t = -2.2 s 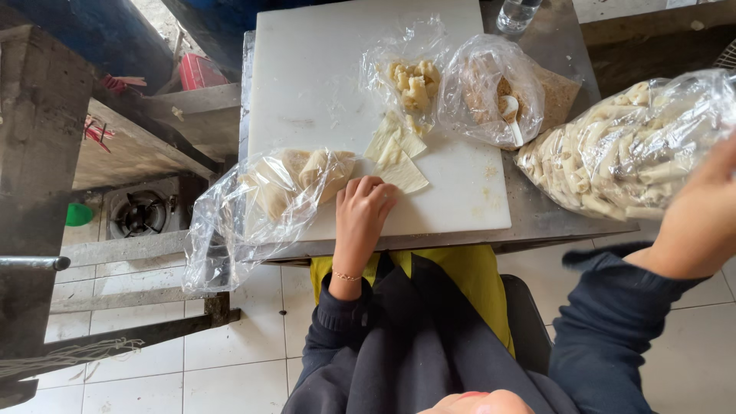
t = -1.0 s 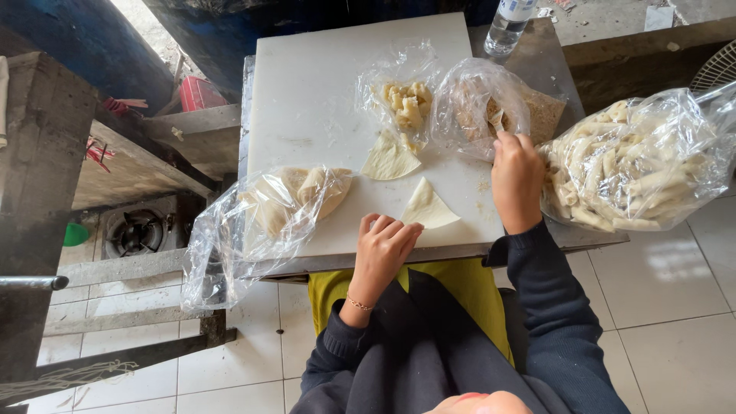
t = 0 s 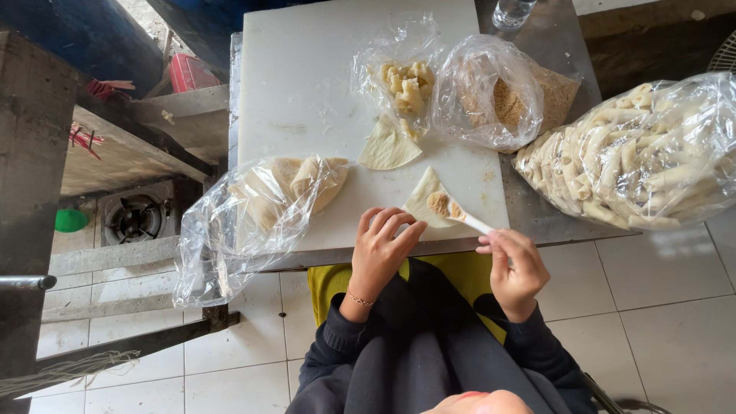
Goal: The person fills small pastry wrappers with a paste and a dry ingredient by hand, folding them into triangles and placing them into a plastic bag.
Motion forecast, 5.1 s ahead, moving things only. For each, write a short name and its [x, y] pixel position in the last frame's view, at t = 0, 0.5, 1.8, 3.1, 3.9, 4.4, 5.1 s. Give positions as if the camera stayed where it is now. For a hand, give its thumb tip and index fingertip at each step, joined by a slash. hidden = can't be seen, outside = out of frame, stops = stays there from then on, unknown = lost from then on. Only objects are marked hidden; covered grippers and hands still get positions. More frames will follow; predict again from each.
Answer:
white plastic spoon: [462, 215] [458, 215] [509, 114] stops
left hand: [416, 231]/[422, 223] [419, 232]/[423, 224] [419, 231]/[420, 227] [416, 234]/[419, 225] [426, 217]/[424, 208] [429, 223]/[428, 217] [423, 217]/[424, 208]
right hand: [495, 237]/[495, 229] [490, 235]/[486, 235] [508, 148]/[516, 121] [435, 246]/[429, 224] [437, 212]/[439, 205] [440, 223]/[436, 212] [442, 211]/[430, 199]

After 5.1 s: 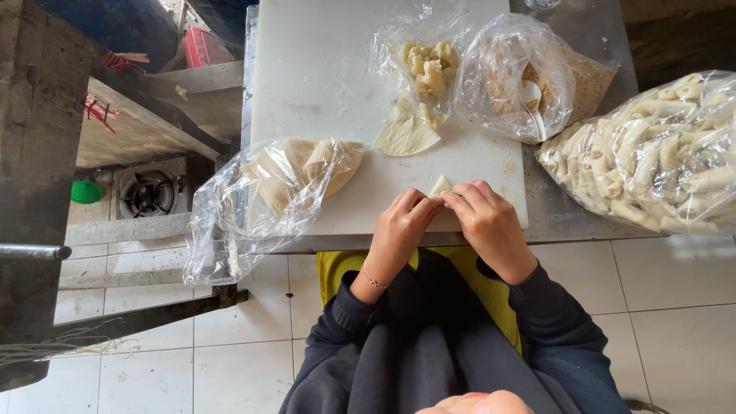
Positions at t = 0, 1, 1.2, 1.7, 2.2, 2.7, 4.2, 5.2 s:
triangular pastry wrapper: [440, 192] [442, 185] [438, 187] [438, 186] [433, 173] outside hidden hidden
triangular pastry wrapper: [405, 132] [405, 132] [405, 132] [405, 132] [405, 132] [405, 131] [420, 166] [420, 166]
clear plastic bag of rolled pastries: [646, 158] [646, 158] [646, 158] [646, 158] [646, 158] [646, 158] [727, 167] [667, 172]
left hand: [437, 210]/[439, 201] [433, 201]/[434, 186] [434, 200]/[434, 182] [433, 201]/[433, 180] [410, 187]/[409, 168] [383, 154]/[385, 150] [640, 215]/[670, 179] [662, 105]/[640, 96]
right hand: [457, 205]/[446, 192] [447, 196]/[443, 181] [448, 191]/[440, 176] [453, 197]/[442, 165] [437, 184]/[431, 161] outside outside outside

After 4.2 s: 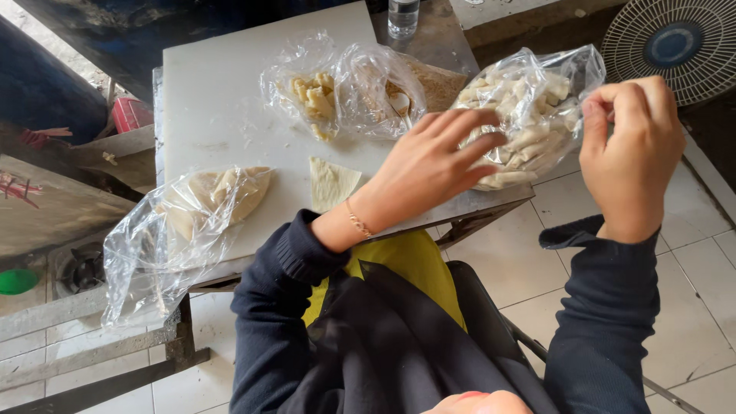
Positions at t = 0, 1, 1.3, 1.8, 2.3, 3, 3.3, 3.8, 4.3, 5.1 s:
white plastic spoon: [403, 109] hidden hidden hidden hidden hidden hidden [404, 109] [403, 105] [419, 132]
triangular pastry wrapper: [331, 183] [331, 183] [331, 183] [331, 183] [331, 183] [331, 183] [331, 183] [315, 188] [307, 195] [305, 193]
clear plastic bag of rolled pastries: [523, 118] [507, 136] [510, 123] [510, 120] [506, 124] [515, 123] [508, 126] stops
left hand: [491, 171]/[499, 138] [506, 91]/[489, 88] [501, 52]/[479, 64] [472, 74]/[462, 79] [461, 59]/[457, 70] [453, 69]/[455, 72] [428, 110]/[416, 96] [341, 218]/[342, 203] [349, 228]/[347, 223] [350, 229]/[351, 223]
right hand: [592, 106]/[600, 115] [576, 88]/[588, 87] [628, 32]/[611, 50] [637, 61]/[631, 60] [611, 93]/[607, 76] [587, 149]/[598, 141] [549, 207]/[546, 206] [414, 143]/[413, 130] [412, 120]/[410, 114] [445, 163]/[446, 154]

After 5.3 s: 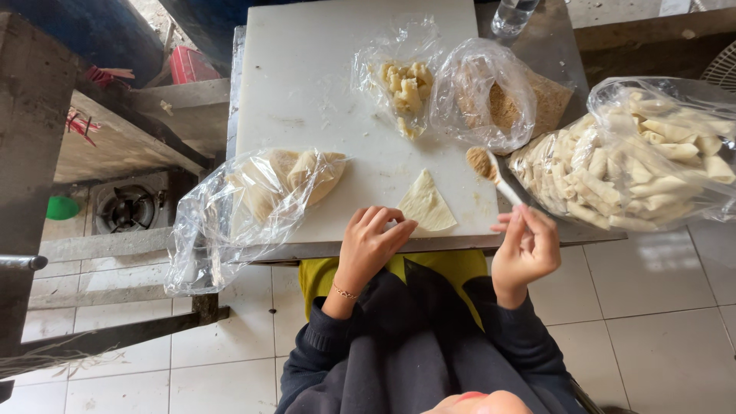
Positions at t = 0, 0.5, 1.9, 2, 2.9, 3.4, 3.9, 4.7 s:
white plastic spoon: [495, 176] [449, 219] [510, 147] [509, 128] [499, 121] stops
left hand: [409, 228]/[412, 224] [410, 228]/[413, 223] [410, 232]/[411, 227] [411, 232]/[411, 227] [415, 233]/[421, 213] [410, 233]/[414, 221] [415, 211]/[414, 204] [419, 216]/[415, 212]
right hand: [517, 211]/[522, 204] [487, 234]/[484, 230] [529, 181]/[534, 172] [525, 149]/[528, 143] [443, 226]/[439, 209] [425, 241]/[424, 216] [428, 211]/[433, 206] [426, 208]/[428, 201]

